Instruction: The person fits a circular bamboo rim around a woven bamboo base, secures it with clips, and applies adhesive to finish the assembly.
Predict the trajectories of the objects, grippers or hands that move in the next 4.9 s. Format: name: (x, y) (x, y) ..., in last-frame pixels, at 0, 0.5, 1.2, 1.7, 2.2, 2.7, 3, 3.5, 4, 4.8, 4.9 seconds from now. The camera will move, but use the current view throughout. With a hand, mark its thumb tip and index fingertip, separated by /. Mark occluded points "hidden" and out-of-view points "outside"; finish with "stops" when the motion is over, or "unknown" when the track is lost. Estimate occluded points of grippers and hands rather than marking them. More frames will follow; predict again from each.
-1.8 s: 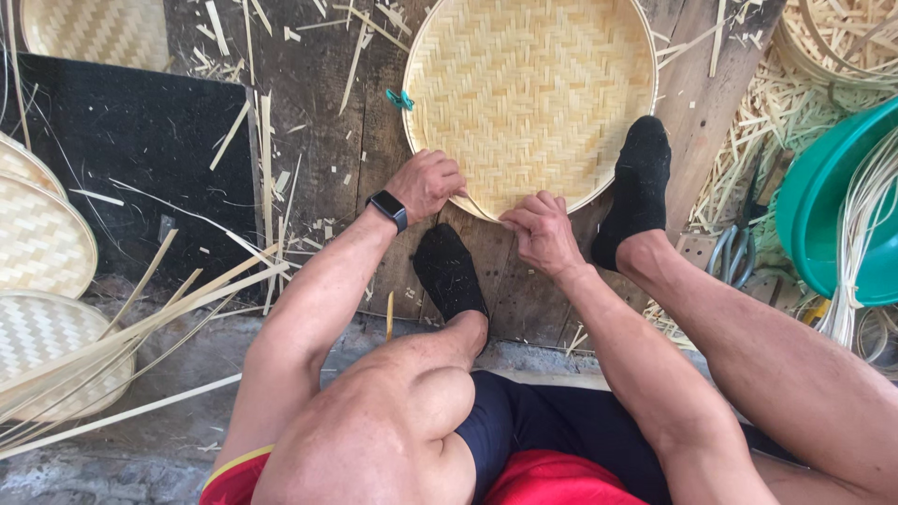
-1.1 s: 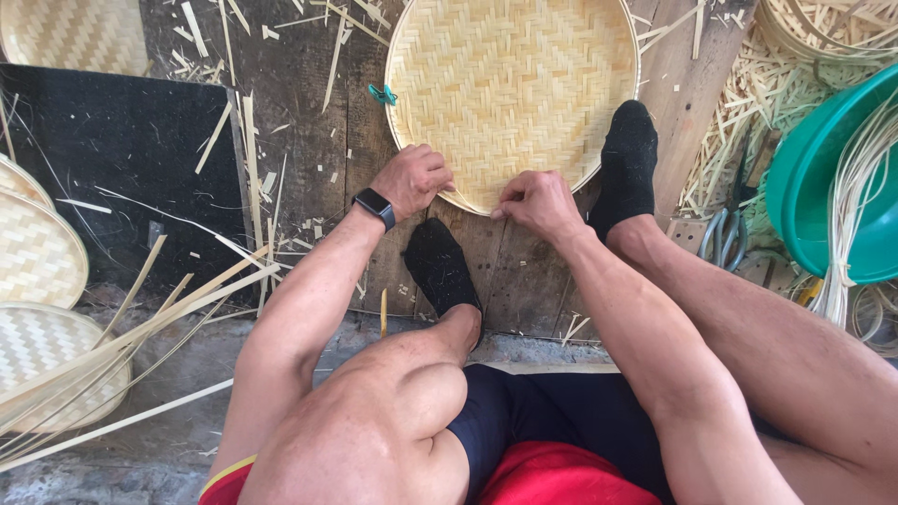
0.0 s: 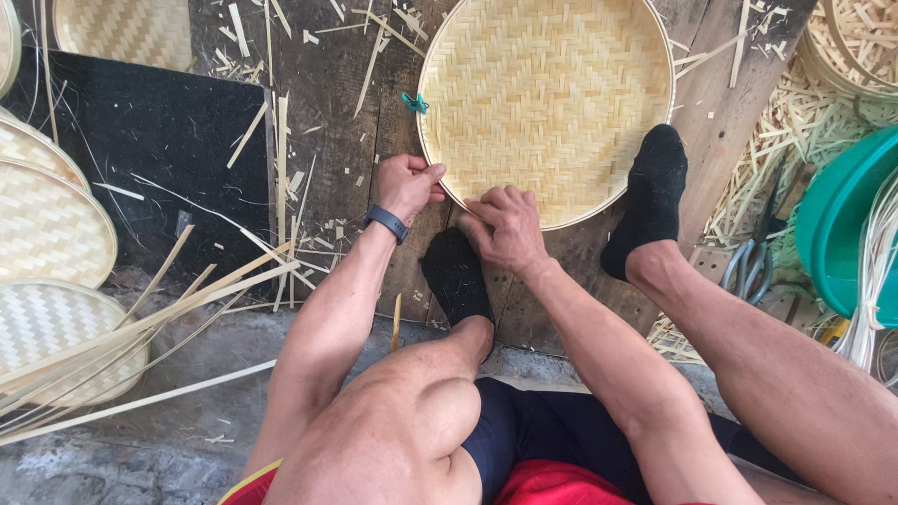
round woven bamboo tray with rim: (546, 108) (546, 96) (564, 141) (565, 145) (553, 147) (535, 134) (536, 125) (520, 108) (520, 108) (524, 109) (528, 114)
green spring clip: (414, 102) (414, 102) (414, 102) (414, 102) (414, 102) outside outside (805, 199) (698, 146) stops
left hand: (441, 164)/(435, 166) (455, 183)/(440, 169) (444, 120)/(432, 110) (442, 111)/(433, 113) (441, 114)/(432, 115) (542, 265)/(548, 242) (507, 245)/(522, 240) (380, 217)/(376, 198) (537, 229)/(519, 226) (538, 234)/(529, 225) (551, 239)/(539, 234)
right hand: (467, 223)/(469, 206) (467, 221)/(466, 203) (457, 87)/(460, 54) (453, 85)/(462, 56) (471, 56)/(468, 28) (566, 16)/outside outside (774, 203)/(808, 190) (620, 188)/(630, 189) (579, 194)/(595, 194) (581, 197)/(595, 196)

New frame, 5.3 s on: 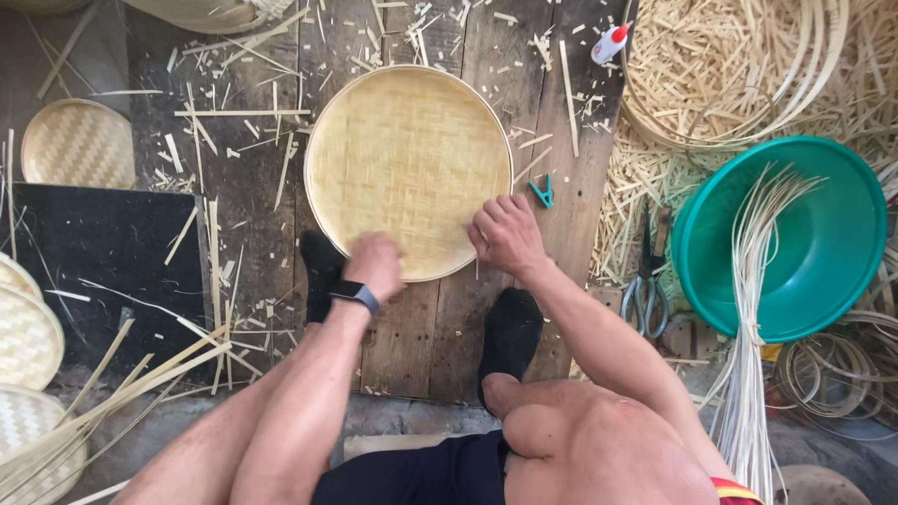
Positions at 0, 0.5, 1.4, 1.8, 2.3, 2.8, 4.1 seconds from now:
round woven bamboo tray with rim: (408, 173) (408, 164) (429, 155) (440, 172) (446, 194) (420, 220) (438, 184)
left hand: (416, 275)/(411, 264) (462, 268)/(454, 267) (454, 268)/(443, 267) (392, 203)/(368, 180) (477, 215)/(471, 163) (465, 276)/(462, 239) (332, 179)/(312, 174)
right hand: (467, 232)/(481, 234) (451, 235)/(471, 238) (492, 243)/(497, 225) (524, 215)/(539, 207) (532, 227)/(543, 186) (487, 268)/(490, 227) (530, 211)/(545, 196)

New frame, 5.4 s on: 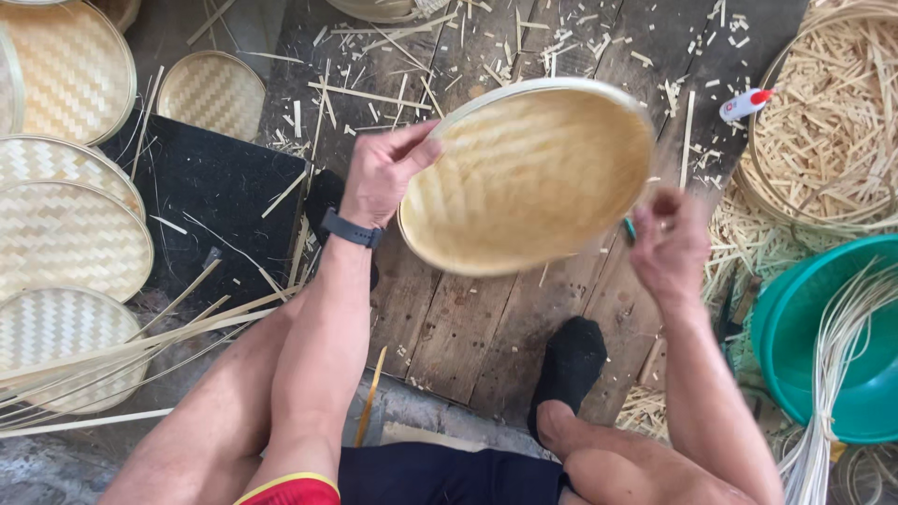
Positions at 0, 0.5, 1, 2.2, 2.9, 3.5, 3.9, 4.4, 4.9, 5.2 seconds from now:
round woven bamboo tray with rim: (525, 177) (600, 217) (600, 221) (484, 212) (589, 129) (663, 81) (666, 92) (666, 107) (689, 94) (685, 99)
white glue bottle with red nozzle: (744, 104) (744, 104) (744, 104) (709, 111) (606, 193) (607, 183) (651, 187) (632, 188) (629, 190) (643, 187)
left hand: (432, 153)/(434, 132) (580, 259)/(595, 210) (587, 245)/(608, 203) (415, 222)/(367, 220) (547, 138)/(524, 77) (659, 107)/(641, 44) (664, 110)/(641, 45) (653, 113)/(630, 67) (705, 107)/(675, 65) (691, 112)/(662, 74)
right hand: (636, 204)/(654, 194) (606, 248)/(610, 207) (615, 243)/(620, 211) (683, 122)/(729, 91) (603, 199)/(613, 174) (604, 190)/(613, 170) (642, 190)/(662, 174) (626, 194)/(639, 170) (619, 188)/(631, 166) (637, 192)/(650, 178)

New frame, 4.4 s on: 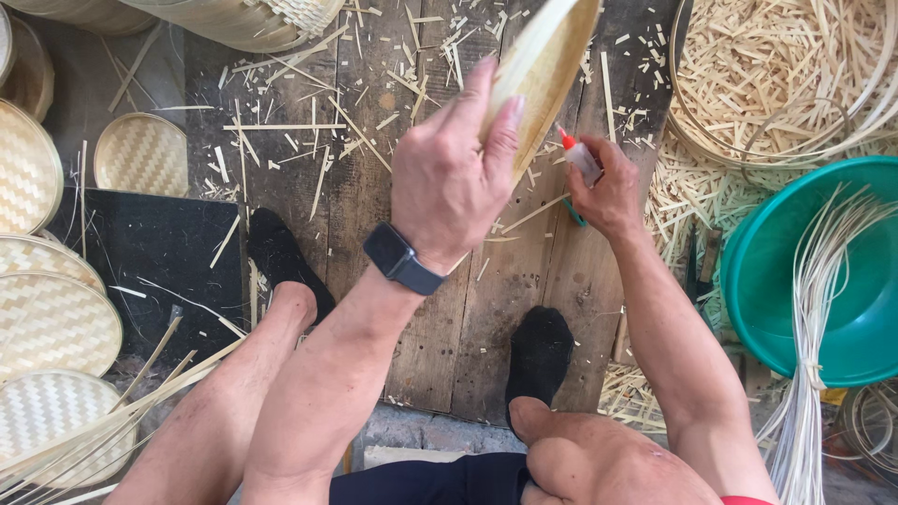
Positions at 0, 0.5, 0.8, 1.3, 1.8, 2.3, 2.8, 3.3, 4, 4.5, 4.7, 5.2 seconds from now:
round woven bamboo tray with rim: (533, 91) (555, 72) (555, 76) (428, 176) (427, 179) (421, 193) (442, 171) (436, 183) (439, 197) outside hidden hidden
white glue bottle with red nozzle: (581, 159) (578, 161) (595, 153) (629, 143) (628, 132) stops
left hand: (515, 102)/(490, 53) (570, 85)/(537, 41) (559, 93)/(531, 52) (319, 193)/(320, 185) (431, 291)/(419, 288) (431, 286)/(424, 283) (403, 259)/(405, 261) (438, 293)/(427, 287) (466, 297)/(459, 298) (412, 216)/(405, 215) (418, 215)/(412, 213) (219, 11)/(182, 2)
right hand: (573, 167)/(582, 139) (564, 162)/(573, 136) (587, 162)/(599, 143) (614, 147)/(649, 127) (458, 289)/(462, 273) (470, 285)/(479, 269) (448, 302)/(451, 282) (459, 294)/(474, 278) (529, 227)/(542, 231) outside unknown

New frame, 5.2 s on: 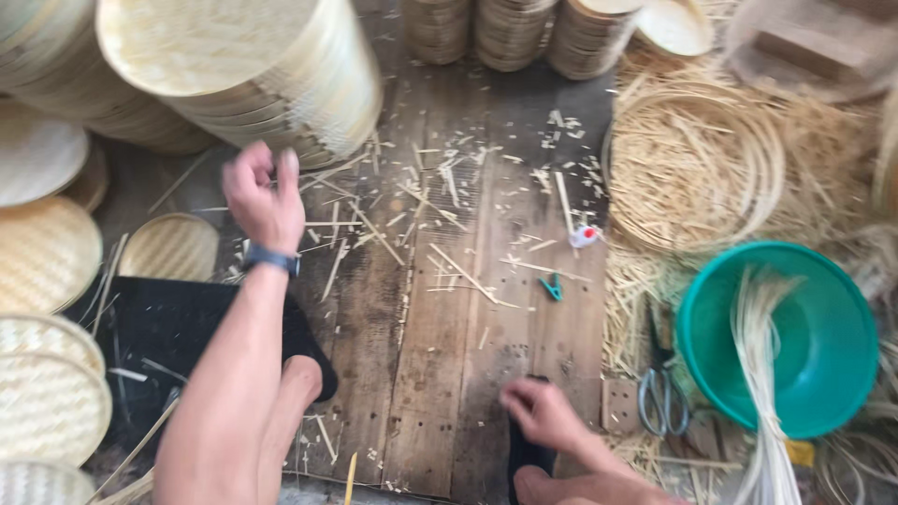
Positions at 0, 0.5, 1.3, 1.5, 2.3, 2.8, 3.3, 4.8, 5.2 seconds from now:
green spring clip: (551, 288) (551, 288) (551, 288) (551, 288) (551, 288) (551, 288) (551, 288) (436, 204) (437, 204)
round woven bamboo base: (210, 31) (174, 48) (436, 215) (435, 261) (446, 292) (453, 298) (453, 293) stops
thin circular bamboo rim: hidden hidden (667, 161) (667, 152) (451, 310) (459, 301) (454, 297) stops
left hand: (288, 159)/(263, 154) (215, 71)/(223, 58) (397, 319)/(419, 308) (408, 358)/(431, 342) (422, 305)/(430, 301) (431, 236)/(435, 212) (426, 227)/(432, 213) (419, 223)/(423, 218) (434, 297)/(422, 282)
right hand: (507, 401)/(506, 395) (484, 422)/(490, 421) (638, 223)/(639, 220) (651, 210)/(650, 211) (529, 398)/(511, 381) (506, 414)/(487, 391) (501, 399)/(489, 378) (436, 214)/(441, 200) (494, 364)/(491, 336)

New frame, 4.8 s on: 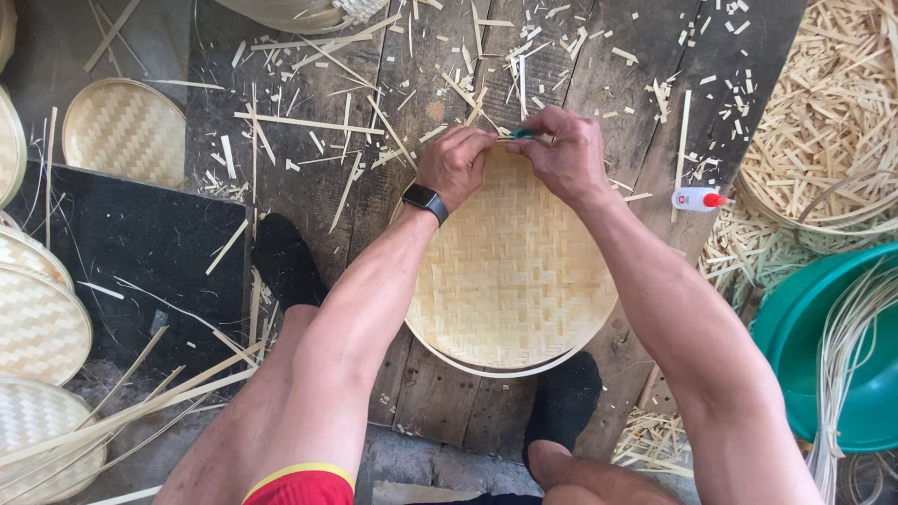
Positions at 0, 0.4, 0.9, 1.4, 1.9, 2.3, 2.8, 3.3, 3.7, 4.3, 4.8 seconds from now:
green spring clip: (519, 135) (413, 180) stops
round woven bamboo base: (508, 252) (515, 259) (510, 251) (509, 246) (507, 233) (498, 227) (507, 225) (505, 222) (503, 222) (504, 229) (534, 280)
thin circular bamboo rim: (508, 258) (515, 264) (509, 253) (507, 246) (505, 232) (495, 228) (507, 226) (505, 223) (503, 222) (504, 229) (533, 284)
left hand: (484, 147)/(492, 141) (489, 261)/(475, 234) (450, 363)/(448, 335) (459, 353)/(449, 339) (461, 349)/(437, 335) (458, 352)/(441, 333) (460, 338)/(443, 330) (464, 334)/(446, 328) (461, 332)/(446, 327) (464, 346)/(446, 329) (451, 362)/(427, 341)
right hand: (513, 144)/(526, 123) (549, 365)/(553, 333) (539, 371)/(553, 361) (539, 359)/(543, 352) (537, 350)/(540, 339) (520, 359)/(507, 343) (538, 345)/(537, 332) (530, 333)/(538, 322) (528, 332)/(537, 323) (534, 341)/(531, 346) (583, 388)/(596, 385)

